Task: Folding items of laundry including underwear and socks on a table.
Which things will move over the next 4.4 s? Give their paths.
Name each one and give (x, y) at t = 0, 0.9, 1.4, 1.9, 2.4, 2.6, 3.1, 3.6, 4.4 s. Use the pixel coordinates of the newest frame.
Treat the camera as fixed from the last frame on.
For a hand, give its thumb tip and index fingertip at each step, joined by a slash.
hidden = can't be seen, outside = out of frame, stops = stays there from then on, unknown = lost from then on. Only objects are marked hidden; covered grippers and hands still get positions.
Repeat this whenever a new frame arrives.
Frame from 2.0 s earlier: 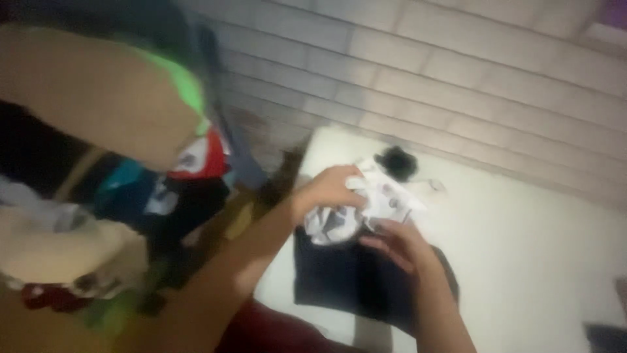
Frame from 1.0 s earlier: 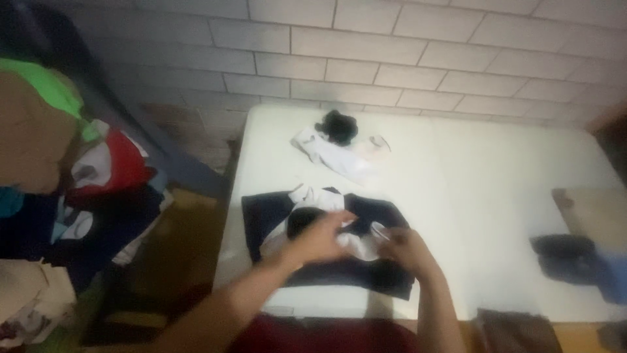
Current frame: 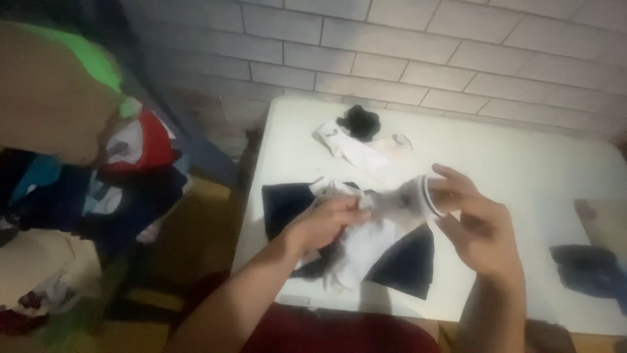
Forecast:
white Nike sock with grey sole: (377, 224) (388, 178) (378, 161) (337, 197) (334, 210) (334, 214) (340, 229) (342, 229) (372, 236)
left hand: (366, 213)/(376, 210) (381, 166)/(377, 161) (392, 148)/(377, 143) (318, 187)/(336, 165) (316, 189)/(329, 187) (323, 181)/(320, 180) (312, 203)/(323, 195) (331, 194)/(332, 177) (335, 242)/(331, 245)
right hand: (434, 219)/(429, 207) (406, 202)/(408, 188) (395, 169)/(404, 154) (359, 200)/(361, 201) (352, 208)/(353, 213) (349, 213)/(351, 210) (347, 213)/(345, 202) (348, 211)/(337, 206) (419, 231)/(420, 231)

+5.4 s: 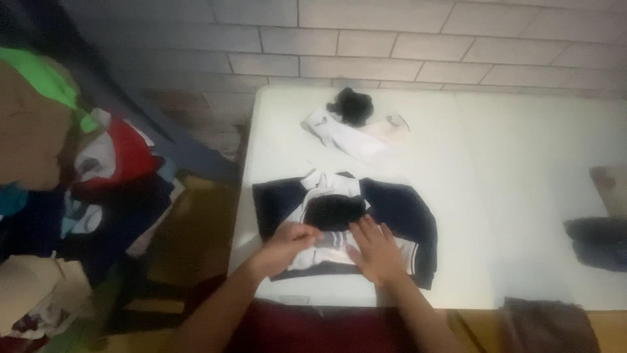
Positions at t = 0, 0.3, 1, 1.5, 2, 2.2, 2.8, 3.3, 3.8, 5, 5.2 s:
white Nike sock with grey sole: (343, 248) (342, 251) (341, 247) (339, 249) (376, 247) (376, 247) (376, 246) (363, 246) (366, 244) (413, 195) (414, 168)
left hand: (315, 240)/(322, 240) (303, 260)/(305, 240) (309, 218)/(301, 212) (312, 234)/(317, 221) (312, 230)/(321, 228) (318, 225)/(323, 230) (326, 232)/(326, 225) (343, 233)/(344, 231) (345, 224)/(355, 227) (411, 160)/(413, 162) (402, 129)/(406, 130)
right hand: (351, 247)/(355, 221) (341, 251)/(354, 220) (347, 247)/(356, 221) (346, 250)/(354, 223) (330, 247)/(333, 242) (332, 250)/(332, 248) (333, 255)/(338, 250) (361, 243)/(360, 242) (376, 234)/(373, 229) (453, 188)/(470, 181) (425, 182)/(428, 179)

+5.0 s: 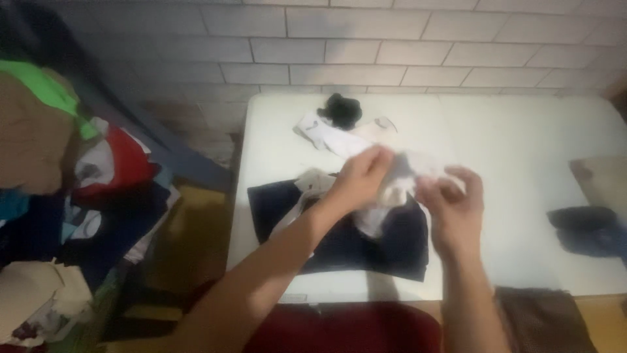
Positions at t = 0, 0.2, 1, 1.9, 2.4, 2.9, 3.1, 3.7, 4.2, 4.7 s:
white Nike sock with grey sole: (394, 188) (392, 162) (381, 209) (361, 241) (363, 243) (349, 246) (352, 247) (356, 244) (369, 244) (371, 243)
left hand: (389, 155)/(392, 157) (378, 126)/(383, 127) (360, 180)/(352, 165) (307, 231)/(305, 222) (313, 247)/(313, 236) (315, 238)/(316, 231) (308, 234)/(310, 230) (306, 236)/(311, 223) (301, 238)/(301, 234) (297, 240)/(281, 229)
right hand: (429, 179)/(444, 172) (403, 174)/(407, 172) (380, 218)/(381, 215) (398, 220)/(405, 212) (405, 230)/(409, 221) (357, 250)/(357, 238) (348, 261)/(340, 237) (361, 273)/(351, 244) (333, 261)/(321, 253) (326, 267)/(313, 239)

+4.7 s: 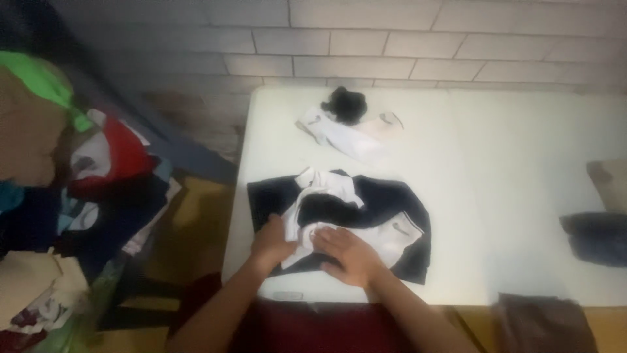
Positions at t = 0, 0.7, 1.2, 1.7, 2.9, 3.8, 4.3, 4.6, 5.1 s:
white Nike sock with grey sole: (372, 243) (373, 239) (373, 239) (373, 239) (373, 216) (351, 190) (338, 211) (359, 243) (332, 207)
white sock with printed cuff: (292, 226) (268, 123) hidden hidden (276, 149) stops
crumpled white sock: (329, 183) (329, 183) (331, 179) (314, 137) stops
left hand: (297, 237)/(282, 225) (273, 119)/(273, 103) (328, 183)/(314, 171) (307, 135)/(299, 111) (368, 213)/(366, 199) (355, 220)/(361, 212) (319, 193)/(329, 185) (323, 213)/(347, 212) (324, 207)/(336, 197)
right hand: (325, 266)/(313, 237) (325, 264)/(313, 235) (324, 267)/(311, 237) (326, 262)/(314, 232) (389, 208)/(393, 209) (363, 202)/(367, 189) (356, 224)/(336, 207) (349, 203)/(343, 193) (343, 209)/(343, 196)

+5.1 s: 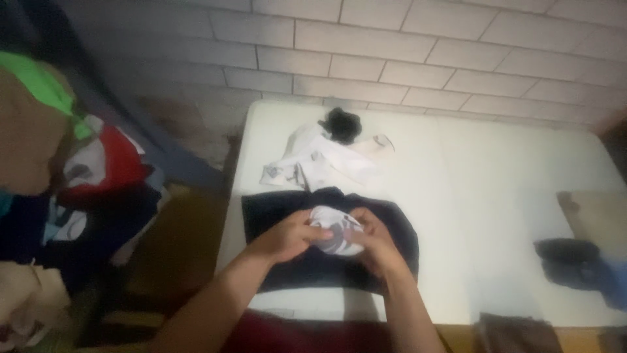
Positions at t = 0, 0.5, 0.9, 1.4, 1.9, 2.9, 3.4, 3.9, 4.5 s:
white Nike sock with grey sole: (335, 231) (347, 264) (346, 239) (321, 226) (336, 242) (348, 226) (348, 249) (334, 248) (337, 254)
left hand: (329, 231)/(340, 222) (334, 290)/(353, 267) (342, 253)/(348, 240) (337, 241)/(338, 231) (332, 256)/(345, 235) (298, 205)/(302, 228) (303, 222)/(298, 236) (300, 234)/(283, 231) (299, 248)/(293, 251)
right hand: (346, 233)/(345, 220) (315, 226)/(317, 225) (340, 228)/(328, 229) (346, 237)/(343, 236) (352, 228)/(346, 228) (419, 225)/(406, 218) (416, 236)/(415, 238) (385, 234)/(389, 241) (360, 247)/(366, 235)

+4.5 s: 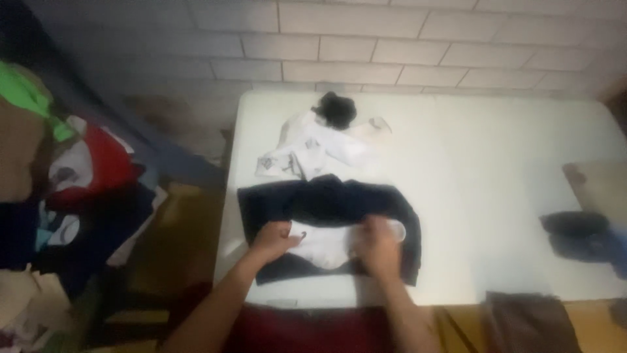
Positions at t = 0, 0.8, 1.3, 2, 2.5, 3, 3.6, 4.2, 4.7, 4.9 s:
white Nike sock with grey sole: (338, 243) (347, 238) (345, 240) (330, 233) (320, 230) (353, 233) (356, 213) stops
black sock: hidden (325, 194) (325, 194) (325, 194) (325, 194) (335, 184) (322, 126) (305, 127) stops
off-white Nike sock: (371, 129) (371, 129) (371, 129) (371, 129) (371, 129) (371, 129) (371, 129) (371, 129) (403, 83) (427, 92)
left hand: (299, 239)/(293, 242) (292, 234)/(294, 232) (297, 236)/(287, 241) (369, 241)/(376, 234) (370, 245)/(382, 228) (354, 223)/(357, 200) (319, 141)/(326, 116) (353, 218)/(348, 214) (354, 227)/(350, 222) (356, 193)/(357, 200)
right hand: (361, 235)/(367, 223) (312, 274)/(317, 227) (316, 262)/(318, 230) (388, 224)/(396, 218) (388, 216)/(396, 211) (382, 228)/(391, 217) (374, 232)/(391, 221) (395, 118)/(406, 109) (431, 73)/(439, 67) (417, 90)/(426, 86)

